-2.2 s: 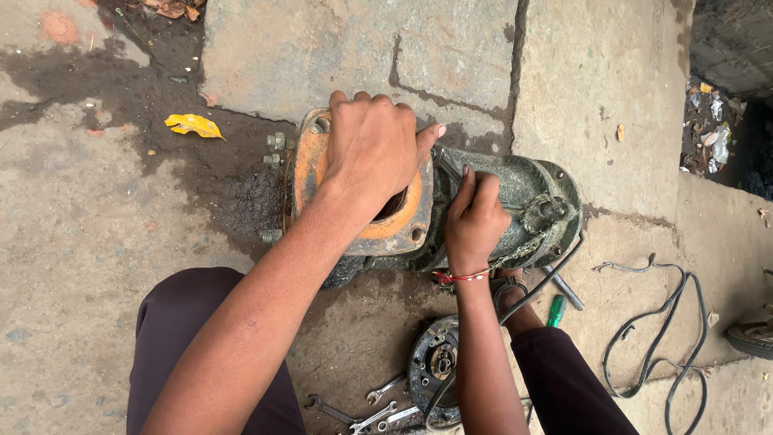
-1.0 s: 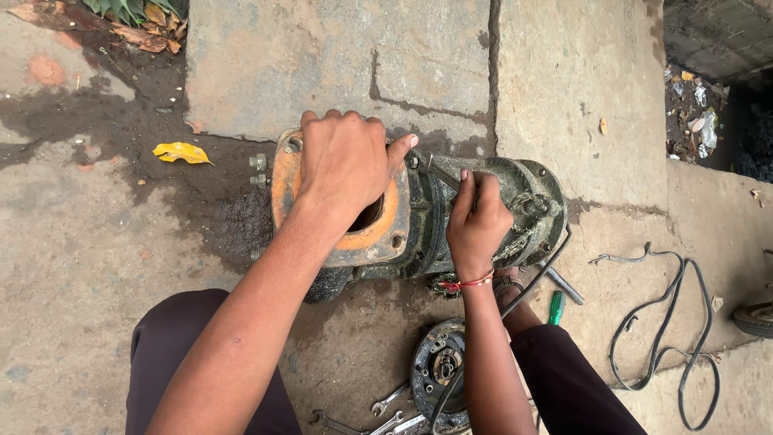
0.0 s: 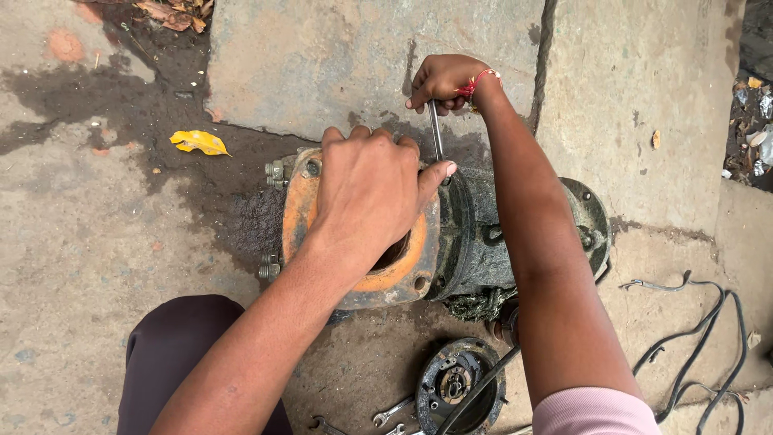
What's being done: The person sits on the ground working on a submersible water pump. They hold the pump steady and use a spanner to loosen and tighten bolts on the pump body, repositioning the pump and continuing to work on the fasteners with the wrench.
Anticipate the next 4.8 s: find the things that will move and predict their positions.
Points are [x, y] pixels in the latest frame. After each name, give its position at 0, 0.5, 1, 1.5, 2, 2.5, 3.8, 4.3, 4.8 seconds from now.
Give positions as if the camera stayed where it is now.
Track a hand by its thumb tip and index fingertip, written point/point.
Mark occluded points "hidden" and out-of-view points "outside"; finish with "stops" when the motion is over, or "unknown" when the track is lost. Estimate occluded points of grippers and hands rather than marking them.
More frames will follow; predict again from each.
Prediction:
steel open-ended spanner: [436, 130] [493, 222] [470, 204] [444, 126] [486, 215] [469, 210] [477, 145] [463, 222] [471, 186]
green submersible pump with orange flange: [447, 236] [444, 256] [439, 255] [445, 239] [443, 257] stops
left hand: [450, 171]/[397, 173] [448, 173]/[390, 182] [446, 173]/[393, 178] [448, 173]/[394, 181] [445, 175]/[391, 181] stops
right hand: [412, 99]/[427, 103] [521, 221]/[519, 228] [482, 198]/[487, 205] [421, 94]/[432, 103] [511, 204]/[514, 208] [486, 205]/[487, 206] [495, 99]/[502, 120] [483, 223]/[487, 223] [497, 150]/[499, 166]

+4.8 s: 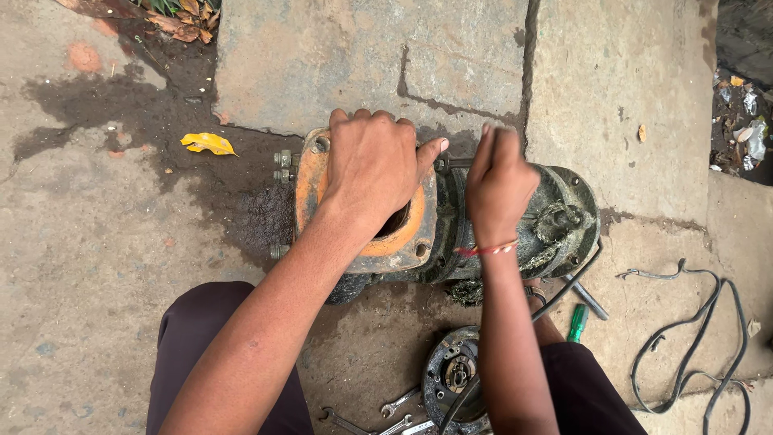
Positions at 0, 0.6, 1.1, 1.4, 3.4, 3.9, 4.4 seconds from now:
steel open-ended spanner: [469, 162] [463, 100] [467, 187] [468, 180] hidden hidden [598, 362]
green submersible pump with orange flange: [443, 222] [444, 213] [443, 221] [443, 220] [492, 248] stops
left hand: [443, 147]/[391, 157] [436, 148]/[388, 150] [439, 145]/[392, 153] [441, 144]/[392, 153] [424, 165]/[414, 154] [409, 167]/[398, 153] [411, 156]/[401, 152]
right hand: [491, 126]/[493, 142] [470, 55]/[480, 71] [484, 183]/[488, 183] [485, 166]/[488, 170] unknown

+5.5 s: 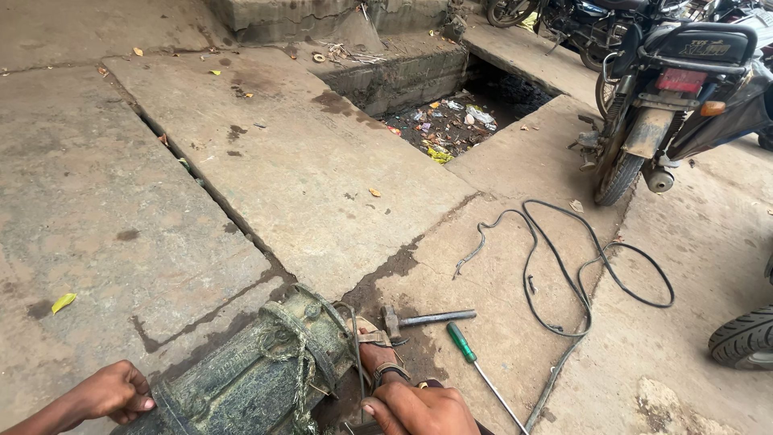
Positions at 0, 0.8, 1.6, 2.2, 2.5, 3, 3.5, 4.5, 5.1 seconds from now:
steel open-ended spanner: [366, 429] [332, 416] [143, 408] [139, 374] [155, 360] [106, 361] [135, 411] [257, 355] outside
green submersible pump with orange flange: [193, 405] [193, 405] outside outside outside outside outside outside outside
small metal bolt: hidden hidden outside outside [160, 400] [84, 425] [95, 426] hidden hidden
left hand: [161, 403]/[151, 405] [113, 398]/[87, 399] [72, 417]/outside [72, 417]/outside [62, 423]/outside [55, 431]/outside [60, 423]/outside [112, 426]/[118, 426] [168, 406]/[154, 403]
right hand: [372, 408]/[383, 402] [345, 406]/[356, 403] [146, 391]/[165, 390] [121, 348]/[142, 348] [127, 351]/[140, 345] [85, 330]/[103, 329] [139, 396]/[148, 395] [246, 327]/[269, 328] [420, 413]/[427, 415]

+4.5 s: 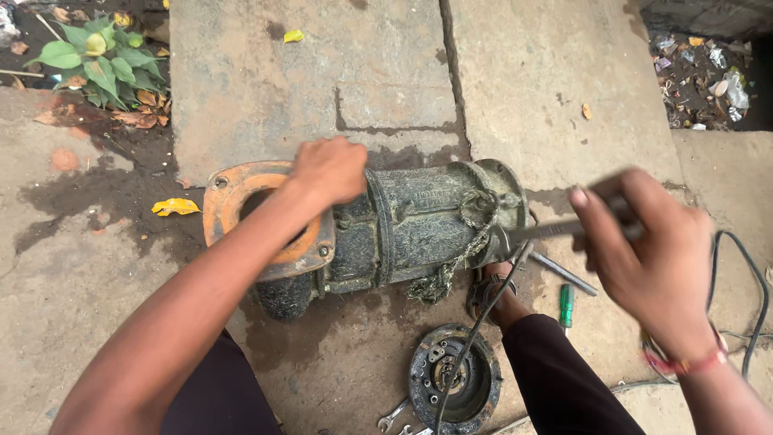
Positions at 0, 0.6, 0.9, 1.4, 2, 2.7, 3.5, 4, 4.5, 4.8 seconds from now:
steel open-ended spanner: [563, 230] [601, 382] [589, 381] [537, 352] hidden hidden hidden hidden hidden hidden
left hand: [343, 175]/[342, 177] [355, 183]/[347, 172] [353, 183]/[343, 181] [346, 181]/[340, 178] [345, 177]/[336, 174] [354, 178]/[339, 176] [351, 181]/[336, 178] [348, 183]/[340, 181] [342, 183]/[333, 180] [318, 183]/[326, 178]
right hand: [579, 201]/[590, 215] [626, 367]/[629, 372] [604, 360]/[618, 363] [549, 339]/[563, 346] [498, 324]/[520, 331] [502, 326]/[522, 330] [528, 343]/[552, 358] [540, 363]/[568, 383] [529, 360]/[551, 375] [526, 359]/[548, 372]

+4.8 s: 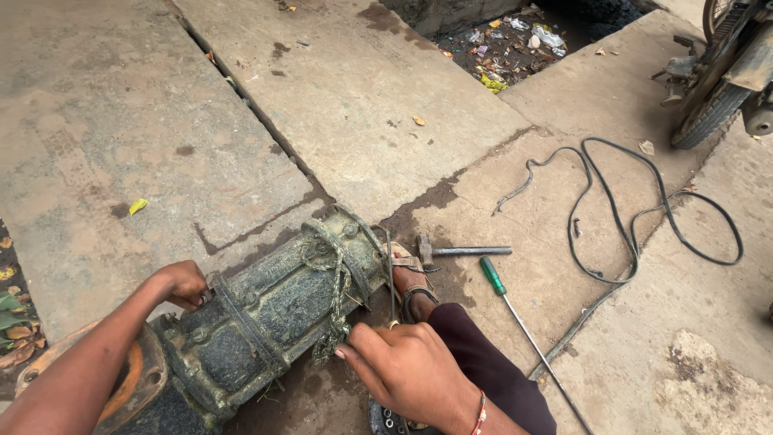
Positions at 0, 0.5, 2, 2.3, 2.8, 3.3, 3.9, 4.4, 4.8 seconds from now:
steel open-ended spanner: hidden [382, 308] [510, 360] [511, 375] [458, 301] [426, 256] [396, 243] [393, 227] [393, 228]
green submersible pump with orange flange: [227, 336] [227, 336] [227, 336] [227, 336] [227, 336] [227, 336] [227, 336] [235, 319] [241, 297]
small metal bolt: [207, 294] [211, 253] outside hidden hidden hidden hidden hidden hidden
left hand: [197, 309]/[198, 300] [215, 249]/[213, 242] outside outside/[372, 433] [384, 431]/[381, 429] outside outside [224, 323]/[213, 330] [158, 301]/[151, 273]
right hand: [342, 356]/[370, 355] [381, 335]/[404, 334] [505, 321]/[524, 333] [508, 329]/[530, 334] [471, 350]/[480, 342] [434, 252]/[434, 252] [407, 241]/[406, 236] [404, 225]/[403, 223] [402, 225]/[406, 221]

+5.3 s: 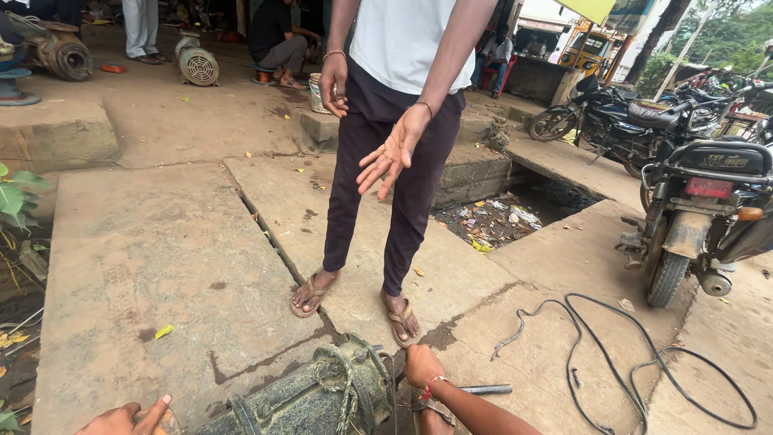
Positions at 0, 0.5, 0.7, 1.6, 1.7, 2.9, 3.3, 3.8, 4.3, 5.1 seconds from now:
steel open-ended spanner: [400, 377] hidden hidden hidden hidden [394, 362] [393, 367] [362, 356] [272, 354] [469, 311]
green submersible pump with orange flange: [248, 423] [251, 415] [251, 414] [258, 413] [259, 415] outside outside outside outside outside
left hand: [168, 421]/[191, 391] [173, 419]/[200, 388] [180, 414]/[204, 382] [190, 409]/[195, 381] [192, 397]/[183, 379] [146, 420]/outside [151, 417]/outside [164, 411]/outside [162, 415]/outside [158, 409]/[124, 430]
right hand: [412, 364]/[413, 360] [415, 369]/[417, 365] [414, 369]/[416, 364] [413, 377]/[415, 373] [413, 379]/[415, 375] [404, 356]/[405, 352] [405, 356]/[401, 350] [371, 344]/[370, 341] [284, 337]/[282, 332] [454, 312]/[456, 297]

